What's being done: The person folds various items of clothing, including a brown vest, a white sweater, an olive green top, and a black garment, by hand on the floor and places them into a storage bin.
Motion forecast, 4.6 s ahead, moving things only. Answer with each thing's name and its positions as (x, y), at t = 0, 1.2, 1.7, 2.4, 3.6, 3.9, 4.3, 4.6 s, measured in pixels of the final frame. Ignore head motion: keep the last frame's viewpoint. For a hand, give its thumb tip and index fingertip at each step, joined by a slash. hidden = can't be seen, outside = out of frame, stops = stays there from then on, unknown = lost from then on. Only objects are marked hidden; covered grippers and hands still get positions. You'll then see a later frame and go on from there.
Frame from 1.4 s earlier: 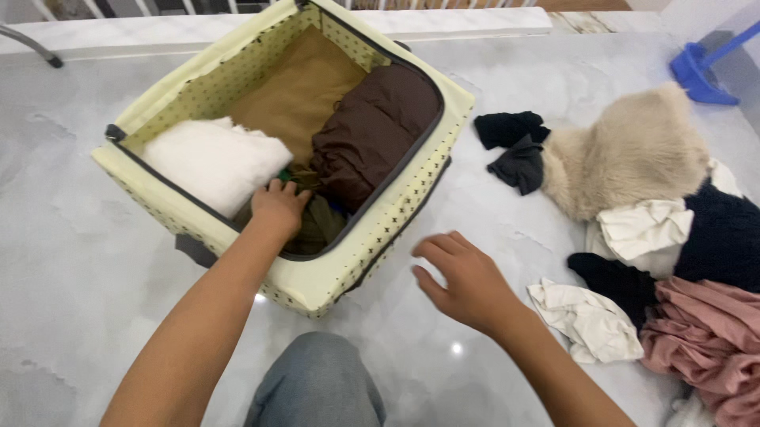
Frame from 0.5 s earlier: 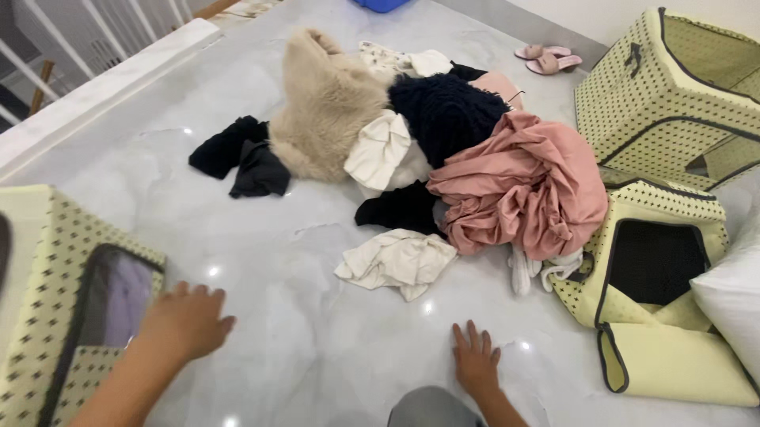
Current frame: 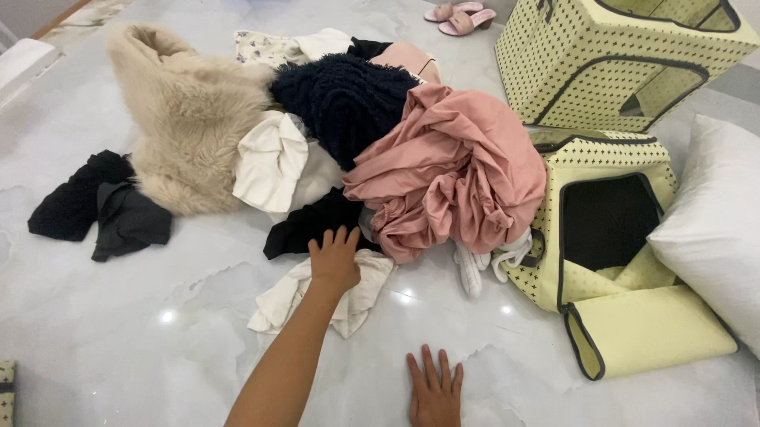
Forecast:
black long-sleeved top: (312, 223) outside outside outside outside outside outside outside
crumpled white garment: (338, 297) (292, 333) (263, 225) stops
left hand: (351, 265)/(352, 234) outside outside outside outside outside outside unknown
right hand: (416, 385)/(409, 354) (290, 331)/(300, 294) (207, 422)/(212, 373) outside/(180, 409) (249, 283)/(255, 263) outside outside outside

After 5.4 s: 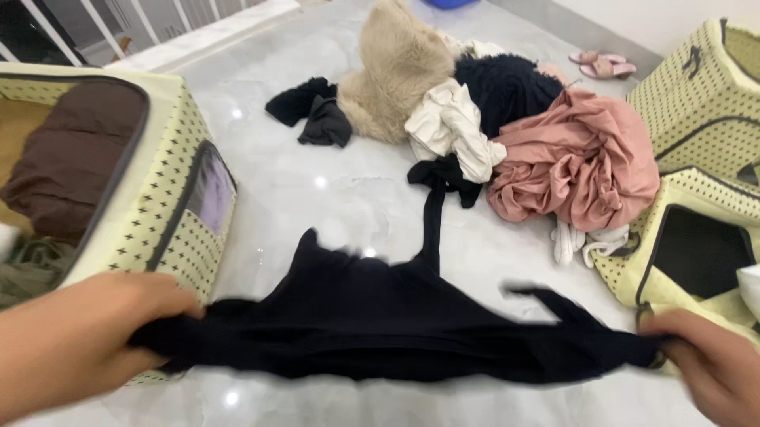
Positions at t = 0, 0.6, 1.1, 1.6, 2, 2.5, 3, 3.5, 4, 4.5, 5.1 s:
black long-sleeved top: (374, 323) (381, 293) (431, 285) (441, 345) (435, 347) (446, 345) (443, 349) (430, 352) (445, 348) stops
left hand: (169, 350)/(189, 341) (219, 157)/(228, 154) (285, 343)/(292, 336) (394, 412)/(404, 388) (342, 344)/(337, 327) (279, 301)/(275, 305) (262, 308)/(265, 299) (259, 308)/(263, 300) (262, 311)/(265, 304) stops
right hand: (661, 338)/(641, 334) (633, 274)/(650, 268) (695, 381)/(668, 354) (554, 392)/(579, 374) (649, 403)/(658, 405) (702, 416)/outside outside outside (695, 417)/(708, 412) (694, 386)/outside (620, 425)/outside

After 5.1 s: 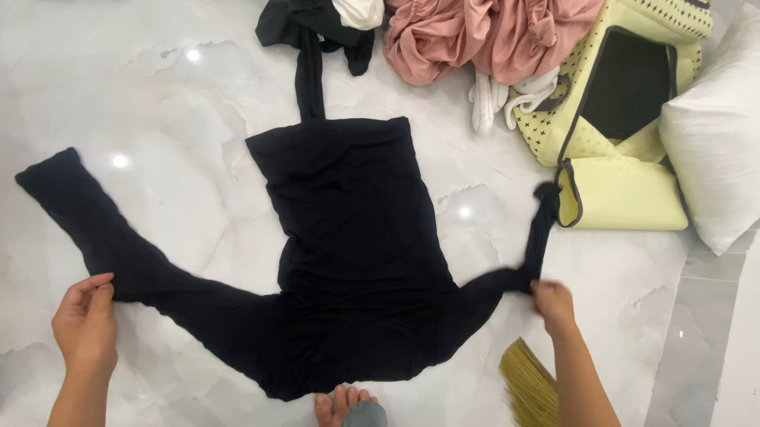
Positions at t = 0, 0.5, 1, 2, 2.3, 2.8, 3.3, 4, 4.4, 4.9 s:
left hand: (106, 288)/(110, 278) (105, 289)/(108, 277) (105, 294)/(110, 281) (108, 292)/(113, 282) (108, 294)/(113, 284) (101, 280)/(82, 266) (398, 379)/(412, 362) (286, 332)/(279, 329) (258, 325)/(239, 311) (218, 326)/(212, 315)
right hand: (533, 281)/(533, 289) (545, 209)/(546, 212) (665, 169)/(656, 163) (579, 254)/(581, 236) (367, 316)/(366, 295) (295, 393)/(278, 371) (458, 230)/(445, 222) (474, 313)/(468, 310) (460, 309)/(460, 310) (449, 319)/(460, 302)

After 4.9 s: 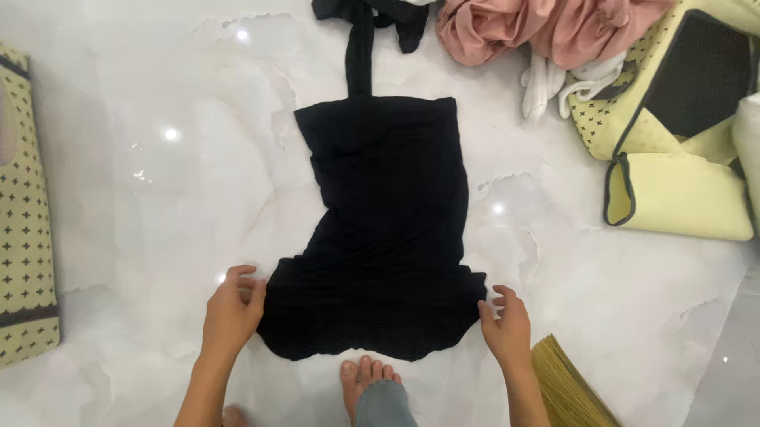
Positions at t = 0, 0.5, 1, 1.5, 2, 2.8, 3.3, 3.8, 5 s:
black long-sleeved top: (386, 231) (394, 235) (397, 230) (391, 193) (376, 247) (365, 279) (360, 244) (354, 244) (364, 246)
left hand: (261, 283)/(256, 273) (322, 316)/(302, 294) (317, 319)/(330, 316) (333, 239)/(304, 241) (303, 337)/(284, 329) (284, 335)/(298, 338) (274, 251)/(240, 239) (276, 264)/(275, 257) (295, 248)/(281, 242)
right hand: (481, 304)/(493, 288) (496, 326)/(526, 308) (508, 308)/(496, 310) (491, 221)/(517, 218) (468, 315)/(498, 296) (482, 297)/(472, 299) (447, 233)/(464, 203) (428, 228)/(439, 218) (440, 254)/(441, 240)

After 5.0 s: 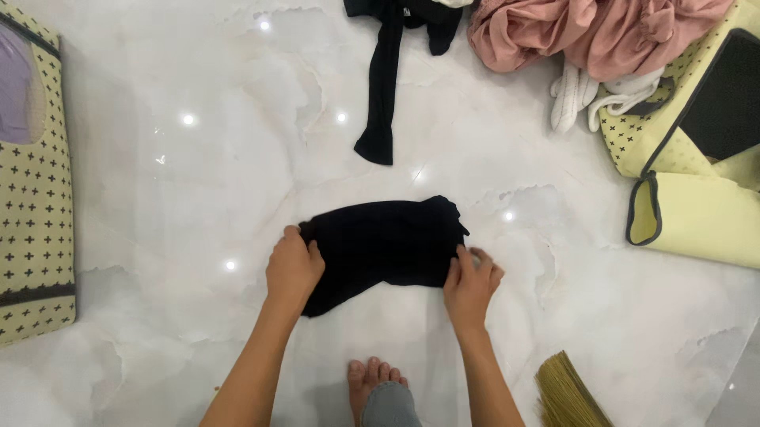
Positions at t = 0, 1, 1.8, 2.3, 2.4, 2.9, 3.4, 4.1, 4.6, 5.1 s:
black long-sleeved top: (380, 247) (375, 277) (370, 222) (372, 212) (371, 214) (360, 217) (321, 275) (88, 245) hidden outside
left hand: (311, 244)/(298, 236) (341, 273)/(354, 280) (351, 218)/(315, 201) (349, 244)/(337, 243) (350, 245)/(336, 243) (368, 241)/(327, 251) (290, 289)/(284, 287) (56, 169)/(136, 163) unknown
right hand: (456, 261)/(458, 247) (399, 314)/(389, 309) (385, 226)/(415, 206) (405, 239)/(408, 227) (405, 240)/(414, 226) (370, 226)/(386, 187) (332, 320)/(359, 264) (385, 302)/(374, 296) (328, 260)/(319, 253) (148, 189)/(143, 176)

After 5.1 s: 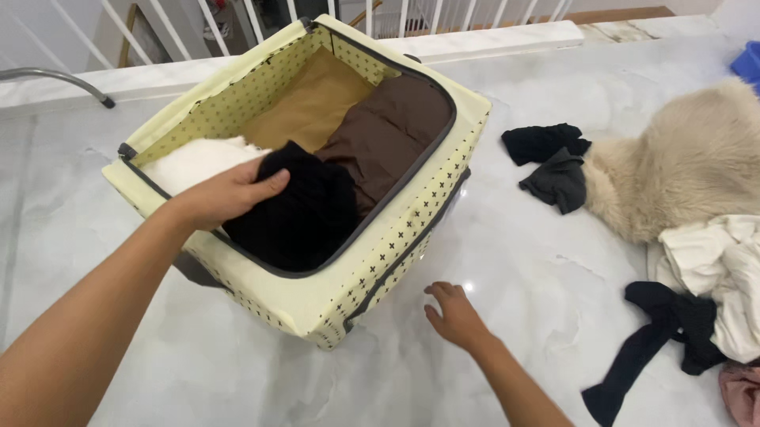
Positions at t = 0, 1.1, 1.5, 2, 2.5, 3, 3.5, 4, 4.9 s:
black long-sleeved top: (297, 208) (307, 248) (308, 260) (286, 296) (294, 262) (298, 197) hidden hidden hidden
crumpled white garment: (724, 273) (724, 273) (724, 273) (724, 273) (724, 273) (724, 273) (724, 273) (724, 273) outside
left hand: (291, 176)/(303, 174) (303, 211)/(306, 193) (310, 257)/(308, 234) (280, 296)/(294, 261) (295, 260)/(289, 232) (422, 232)/(416, 222) (522, 338)/(488, 264) (503, 347)/(475, 269) (506, 338)/(477, 262)
right hand: (427, 312)/(425, 299) (417, 346)/(421, 318) (415, 347)/(419, 319) (418, 349)/(420, 321) (414, 347)/(418, 318) (415, 342)/(418, 315) unknown

